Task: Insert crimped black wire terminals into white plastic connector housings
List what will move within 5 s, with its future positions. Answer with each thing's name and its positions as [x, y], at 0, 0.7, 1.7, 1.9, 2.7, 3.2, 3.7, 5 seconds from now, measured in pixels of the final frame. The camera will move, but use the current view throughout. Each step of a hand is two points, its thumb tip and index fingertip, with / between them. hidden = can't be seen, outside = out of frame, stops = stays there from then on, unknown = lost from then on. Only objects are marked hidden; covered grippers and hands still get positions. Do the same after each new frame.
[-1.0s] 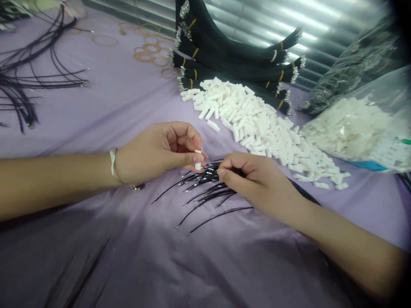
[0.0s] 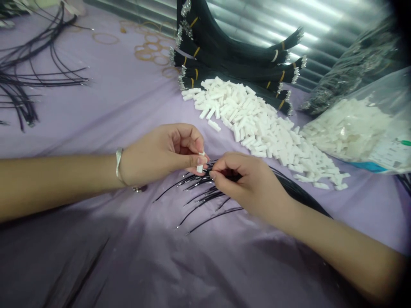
white plastic connector housing: [200, 163] [202, 164] [204, 163] [206, 163] [209, 170] [204, 151] [205, 155] [201, 156]
left hand: [212, 162]/[201, 155] [212, 164]/[190, 151] [212, 164]/[204, 153] [206, 168]/[219, 150] [210, 176]/[213, 173] [208, 156]/[211, 151] [210, 158]/[213, 151] [208, 160]/[211, 153]
right hand: [218, 176]/[219, 183] [212, 172]/[213, 180] [213, 173]/[210, 179] [216, 174]/[212, 180] [213, 178]/[214, 185] [227, 181]/[225, 186] [224, 180]/[223, 186] [237, 164]/[239, 173]

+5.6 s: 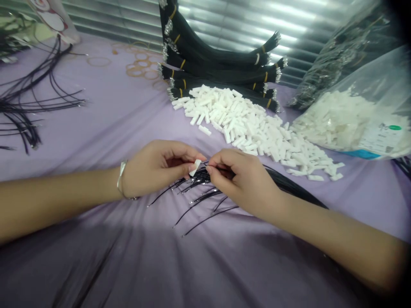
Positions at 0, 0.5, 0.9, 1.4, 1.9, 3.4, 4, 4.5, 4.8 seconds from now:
black crimped wire: [206, 163] [208, 163] [221, 163] [214, 157] [207, 162] [204, 161] stops
left hand: [200, 170]/[207, 165] [200, 169]/[207, 163] [199, 161]/[204, 153] [200, 161]/[207, 155] [199, 169]/[207, 162] [202, 173]/[206, 164] [203, 173]/[209, 164] [203, 172]/[203, 165] [202, 171]/[205, 164]
right hand: [211, 170]/[211, 174] [212, 168]/[209, 173] [218, 169]/[206, 166] [218, 162]/[217, 167] [213, 167]/[212, 172] [208, 164]/[211, 173] [206, 166]/[208, 173] [209, 165]/[207, 174] [210, 166]/[207, 170]

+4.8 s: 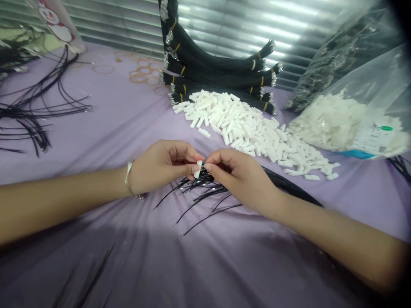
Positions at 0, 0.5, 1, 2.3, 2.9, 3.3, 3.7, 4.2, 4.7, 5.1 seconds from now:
white plastic connector housing: [198, 169] [197, 165] [196, 165] [196, 167] [196, 169] [199, 163] [197, 160] [200, 158] [196, 159] [195, 166]
left hand: [203, 171]/[205, 165] [203, 164]/[206, 159] [200, 167]/[204, 163] [201, 170]/[204, 163] [202, 171]/[204, 164] [200, 169]/[211, 158] [201, 165]/[200, 161] [198, 163]/[201, 162] [195, 162]/[204, 160] [198, 167]/[201, 164]
right hand: [209, 167]/[207, 171] [197, 187]/[196, 186] [218, 170]/[221, 174] [217, 169]/[220, 175] [213, 170]/[215, 174] [216, 164]/[217, 168] [217, 176]/[212, 172] [200, 185]/[202, 189] [218, 176]/[219, 182] [223, 181]/[224, 188]

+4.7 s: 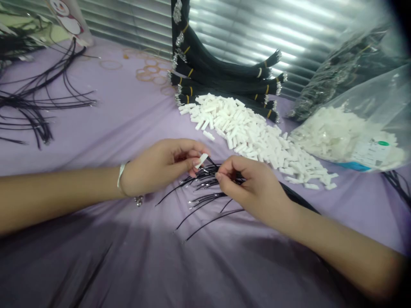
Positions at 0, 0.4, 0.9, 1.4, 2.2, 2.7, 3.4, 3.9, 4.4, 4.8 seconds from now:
white plastic connector housing: [201, 160] [200, 167] [200, 167] [200, 168] [201, 167] [200, 164] [200, 164] [201, 166] stops
left hand: [200, 164]/[209, 162] [203, 169]/[205, 166] [204, 169]/[207, 167] [204, 170]/[207, 168] [205, 169]/[207, 168] [205, 165]/[206, 163] [206, 165]/[205, 162] [206, 168]/[205, 164] stops
right hand: [222, 179]/[223, 185] [227, 184]/[227, 191] [224, 183]/[224, 189] [224, 184]/[224, 189] [215, 178]/[215, 186] [225, 192]/[225, 182] [225, 179]/[216, 171] [225, 179]/[226, 181] [223, 181]/[228, 181] [221, 181]/[225, 180]

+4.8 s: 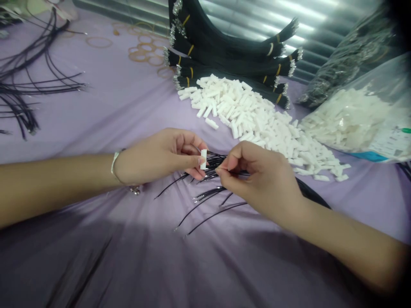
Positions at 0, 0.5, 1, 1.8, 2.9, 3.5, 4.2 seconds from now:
black crimped wire: hidden hidden [208, 201] [220, 157] [216, 159] stops
left hand: [211, 162]/[210, 156] [210, 158]/[210, 155] [209, 159]/[209, 156] [208, 162]/[209, 159] [208, 166]/[206, 164] [209, 168]/[208, 166] [208, 164]/[209, 160]
right hand: [225, 173]/[230, 172] [222, 180]/[217, 175] [214, 195]/[215, 200] [228, 161]/[229, 170] [223, 163]/[224, 172] [220, 162]/[219, 172] [224, 164]/[224, 167]

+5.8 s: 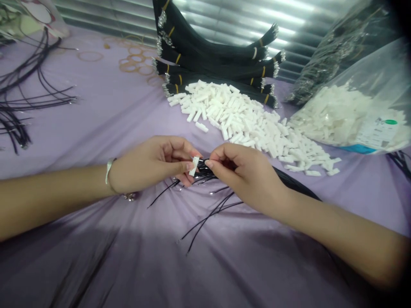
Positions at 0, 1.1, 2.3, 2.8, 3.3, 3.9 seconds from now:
white plastic connector housing: [202, 127] [202, 127] [202, 127] [202, 127] [202, 127] [212, 124]
right hand: [210, 164]/[213, 170] [209, 164]/[210, 165] [191, 199]/[203, 153] [192, 198]/[201, 152] [193, 194]/[202, 151] [213, 184]/[208, 166]

